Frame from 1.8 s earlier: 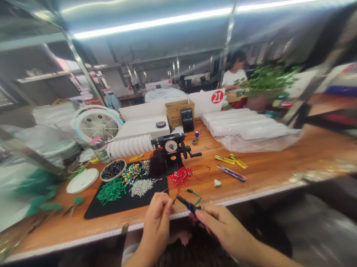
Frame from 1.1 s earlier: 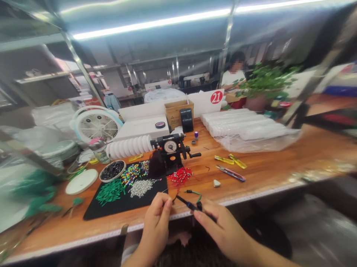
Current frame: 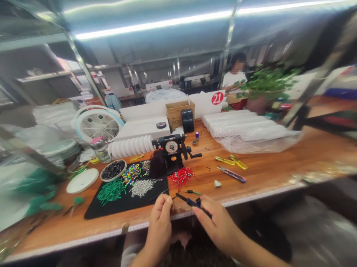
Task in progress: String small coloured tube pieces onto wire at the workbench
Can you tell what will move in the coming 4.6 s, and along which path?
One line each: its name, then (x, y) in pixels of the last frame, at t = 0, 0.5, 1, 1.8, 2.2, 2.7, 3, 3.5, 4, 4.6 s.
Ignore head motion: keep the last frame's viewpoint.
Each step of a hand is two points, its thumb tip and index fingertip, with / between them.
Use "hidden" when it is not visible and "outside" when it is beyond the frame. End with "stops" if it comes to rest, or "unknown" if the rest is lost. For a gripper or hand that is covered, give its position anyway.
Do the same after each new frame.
blue-handled pliers: (194, 204) (251, 164) (261, 164) stops
small thread snips: (232, 174) (232, 174) (232, 174) (232, 174) (232, 174) (232, 174) (232, 174) (232, 174) (232, 174) (229, 168)
wire with green tube pieces: (186, 192) (188, 191) (190, 192) (179, 220) (177, 218) (184, 226) (185, 219) (188, 212) (195, 203) (202, 194)
left hand: (170, 196)/(171, 208) (172, 194)/(170, 205) (178, 191)/(176, 203) (176, 214)/(175, 228) (174, 211)/(174, 223) (177, 230)/(174, 242) (181, 217)/(178, 230) (187, 215)/(184, 229) unknown
right hand: (195, 205)/(194, 215) (246, 168)/(248, 171) (215, 182)/(213, 176) (180, 230)/(187, 229) (178, 228)/(183, 226) (184, 254)/(192, 249) (185, 239)/(191, 237) (190, 220)/(190, 227) (212, 190)/(207, 193) (231, 170)/(225, 172)

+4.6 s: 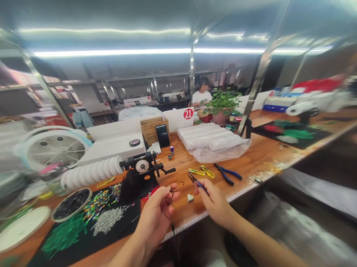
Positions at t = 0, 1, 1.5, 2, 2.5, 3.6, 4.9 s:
small thread snips: (198, 184) (180, 191) (190, 185) (200, 184) (209, 183) stops
yellow lighter: (197, 172) (197, 172) (197, 172) (192, 170) (186, 177) (183, 182) (187, 174)
wire with green tube pieces: (172, 219) (176, 212) (177, 213) (180, 206) (180, 206) (180, 206) (187, 198)
left hand: (169, 189)/(170, 193) (174, 187)/(171, 194) (177, 183)/(175, 190) (180, 176)/(180, 180) (178, 176)/(177, 183) (180, 176)/(179, 185) (182, 168)/(183, 172)
right hand: (200, 186)/(196, 189) (185, 190)/(185, 208) (193, 184)/(192, 198) (196, 171)/(196, 169) (187, 171)/(179, 186) (186, 172)/(179, 189) (189, 164)/(184, 177)

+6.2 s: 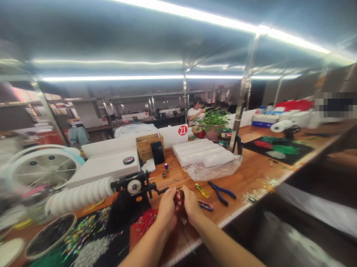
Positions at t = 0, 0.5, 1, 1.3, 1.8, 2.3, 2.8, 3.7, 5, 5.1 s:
yellow lighter: (182, 195) (182, 195) (182, 196) (182, 195) (189, 180) (193, 198) stops
wire with green tube pieces: (182, 225) (183, 225) (183, 226) (183, 226) (181, 225) (172, 232) (146, 259) outside outside outside
left hand: (177, 187)/(177, 193) (178, 187)/(177, 194) (178, 187)/(178, 193) (178, 187)/(177, 193) (178, 191)/(177, 197) (167, 203)/(167, 211) (126, 253)/outside outside outside outside
right hand: (184, 184)/(179, 198) (184, 184)/(180, 198) (185, 183)/(180, 198) (185, 183)/(179, 198) (186, 180)/(184, 187) (183, 204)/(173, 221) outside outside (149, 260)/(142, 249) (136, 264)/(132, 244)

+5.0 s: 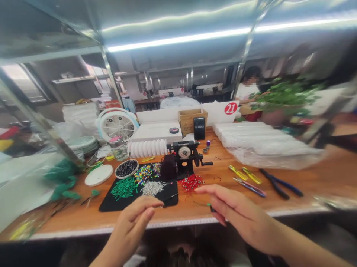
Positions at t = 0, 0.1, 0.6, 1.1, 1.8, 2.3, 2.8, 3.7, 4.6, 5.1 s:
wire with green tube pieces: (209, 206) (204, 207) (195, 197) (190, 205) (191, 208) (204, 191) (213, 179) (203, 180) (189, 221) (190, 229)
left hand: (154, 208)/(162, 208) (157, 204)/(164, 198) (187, 201)/(189, 207) (183, 206)/(183, 208) (190, 217)/(188, 215) (191, 215)/(191, 215) (188, 216)/(188, 215) (192, 209)/(187, 211) (187, 210)/(182, 213) (191, 236)/(184, 221)
right hand: (211, 201)/(197, 193) (204, 199)/(191, 186) (195, 218)/(188, 201) (202, 221)/(192, 197) (194, 197)/(205, 209) (203, 173)/(216, 191) (213, 165)/(227, 183) (208, 172)/(210, 187) (192, 236)/(196, 242) (194, 251)/(201, 247)

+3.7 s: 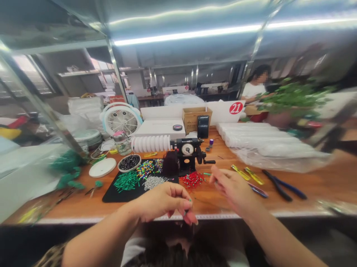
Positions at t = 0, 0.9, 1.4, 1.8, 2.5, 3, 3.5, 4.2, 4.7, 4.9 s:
wire with green tube pieces: (206, 177) (190, 215) (191, 222) (192, 225) (193, 220) (201, 209) (205, 203) (206, 186) stops
left hand: (194, 204)/(189, 206) (188, 204)/(184, 207) (192, 230)/(185, 215) (192, 229)/(187, 215) (185, 211)/(180, 206) (188, 220)/(188, 215) (193, 222)/(186, 223) (186, 216)/(189, 220) (184, 215)/(187, 217) (183, 215)/(186, 215)
right hand: (211, 169)/(212, 183) (192, 229)/(196, 235) (194, 244)/(201, 241) (198, 248)/(204, 241) (203, 226)/(204, 227) (211, 205)/(214, 216) (205, 191)/(215, 204) (210, 176)/(216, 188) stops

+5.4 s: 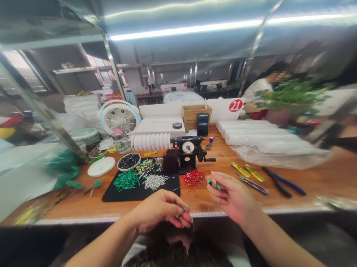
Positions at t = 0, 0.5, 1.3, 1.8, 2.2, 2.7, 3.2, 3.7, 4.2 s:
wire with green tube pieces: (208, 184) (209, 184) (200, 202) (197, 223) (208, 209) (210, 200) (213, 191) (219, 195) (226, 199)
left hand: (187, 214)/(189, 213) (190, 214)/(189, 215) (194, 219)/(187, 219) (196, 225)/(193, 226) (192, 229)/(189, 233) (203, 220)/(201, 221) (198, 228)/(194, 233) (205, 228)/(204, 238) (199, 245)/(197, 251)
right hand: (211, 174)/(219, 185) (212, 173)/(220, 185) (199, 189)/(208, 201) (187, 208)/(196, 225) (199, 194)/(209, 207) (189, 198)/(186, 216) (214, 180)/(202, 186) (195, 208)/(195, 230) (223, 193)/(216, 191)

